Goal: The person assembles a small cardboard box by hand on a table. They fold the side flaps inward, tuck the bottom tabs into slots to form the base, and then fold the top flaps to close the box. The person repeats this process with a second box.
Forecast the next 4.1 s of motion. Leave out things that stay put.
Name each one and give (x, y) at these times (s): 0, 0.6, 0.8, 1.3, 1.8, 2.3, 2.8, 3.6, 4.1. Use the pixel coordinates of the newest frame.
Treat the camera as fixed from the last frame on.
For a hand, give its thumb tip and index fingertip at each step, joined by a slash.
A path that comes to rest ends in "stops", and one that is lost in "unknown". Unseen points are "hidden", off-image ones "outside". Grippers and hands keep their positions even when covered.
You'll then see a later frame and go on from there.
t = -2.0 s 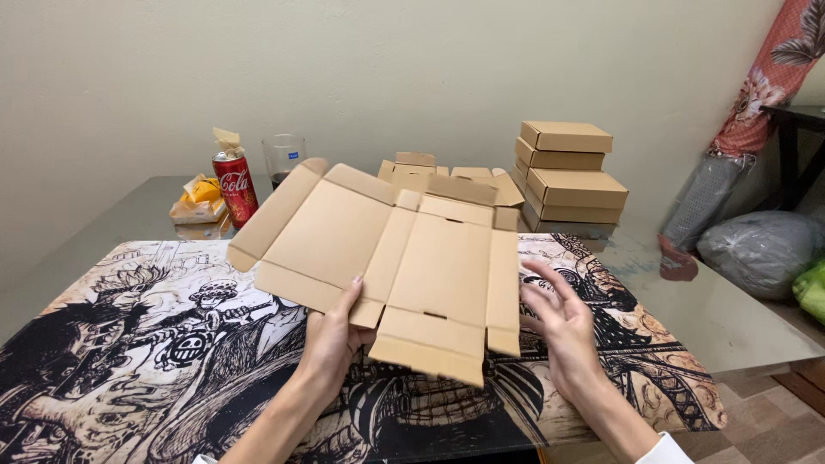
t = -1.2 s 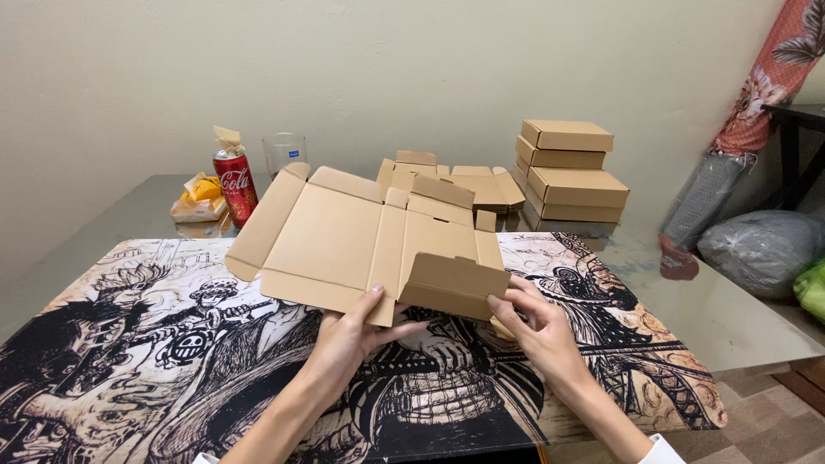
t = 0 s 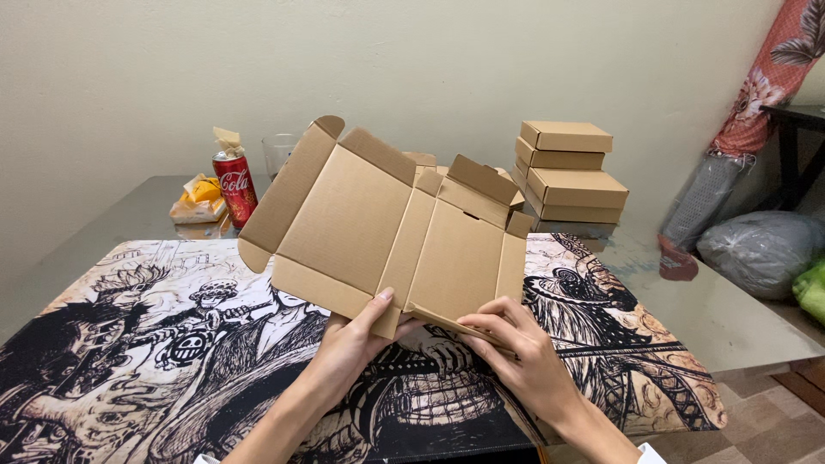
flat brown cardboard box blank: (402, 245) (410, 251) (410, 249) (413, 251) (412, 244) (409, 241) (420, 270) stops
left hand: (392, 298)/(398, 289) (391, 300)/(384, 280) (391, 301)/(382, 279) (390, 299)/(382, 277) (398, 302)/(401, 292) (392, 296)/(393, 280) (382, 292)/(386, 299) (384, 294)/(388, 293) (387, 296)/(392, 290)
right hand: (468, 347)/(458, 328) (464, 354)/(456, 342) (464, 353)/(459, 342) (461, 351)/(457, 345) (472, 343)/(458, 325) (469, 342)/(451, 325) (552, 283)/(567, 254) (536, 291)/(530, 273) (528, 302)/(530, 279)

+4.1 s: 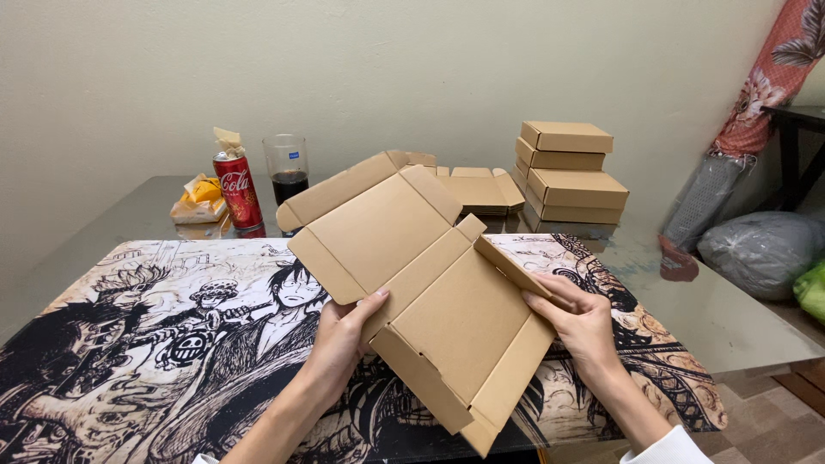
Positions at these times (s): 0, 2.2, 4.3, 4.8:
flat brown cardboard box blank: (423, 276) (454, 246) stops
right hand: (528, 302)/(530, 279) (551, 279)/(556, 262) stops

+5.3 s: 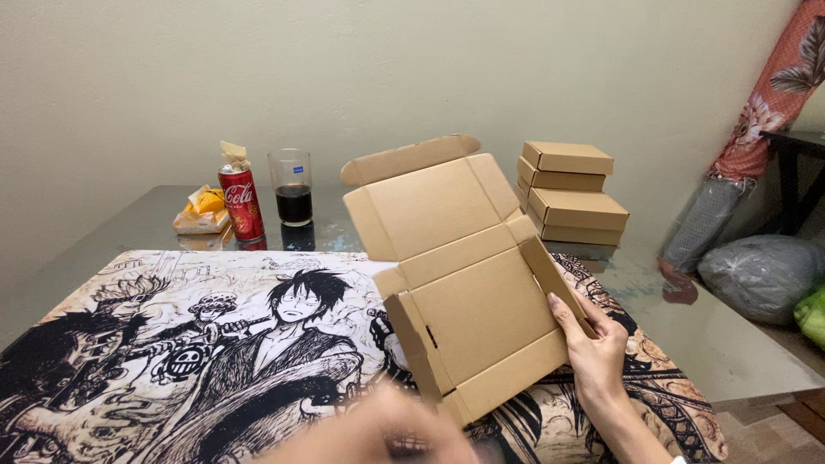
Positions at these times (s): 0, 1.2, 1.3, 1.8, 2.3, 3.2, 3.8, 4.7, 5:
flat brown cardboard box blank: (459, 260) (416, 255) (417, 255) (428, 267) (432, 270) (442, 274) (445, 288) (442, 304) (444, 309)
left hand: outside/(461, 454) (384, 329)/(384, 304) (380, 334)/(380, 304) (371, 338)/(389, 329) (373, 341)/(385, 306) (382, 331)/(393, 323) (386, 336)/(387, 324) (383, 334)/(379, 307) (379, 344)/(389, 301)
right hand: (556, 305)/(560, 289) (511, 324)/(506, 305) (509, 325)/(505, 309) (504, 336)/(501, 309) (508, 335)/(499, 309) (534, 319)/(514, 317) (529, 323)/(527, 296) (516, 335)/(513, 301) (515, 334)/(511, 299)

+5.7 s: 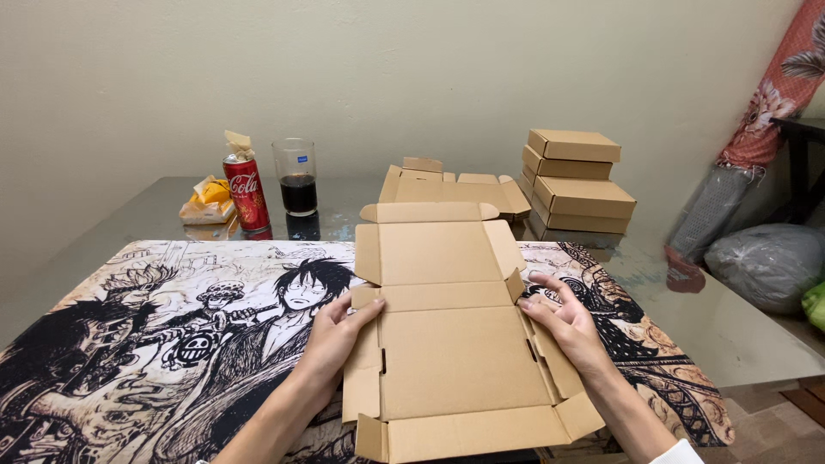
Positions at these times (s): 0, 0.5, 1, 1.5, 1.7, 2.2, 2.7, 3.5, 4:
flat brown cardboard box blank: (447, 303) (450, 320) (450, 330) (463, 349) (466, 352) (469, 359) (478, 376) (472, 384) (483, 394)
left hand: (384, 309)/(391, 299) (385, 313)/(384, 297) (392, 318)/(393, 297) (397, 334)/(401, 282) (399, 336)/(406, 285) (401, 338)/(394, 291) (386, 322)/(382, 288) (384, 321)/(386, 286) (393, 329)/(390, 293)
right hand: (529, 310)/(532, 283) (531, 304)/(531, 271) (523, 306)/(517, 280) (544, 298)/(536, 277) (543, 306)/(542, 286) (539, 319)/(518, 289) (531, 312)/(524, 283) stops

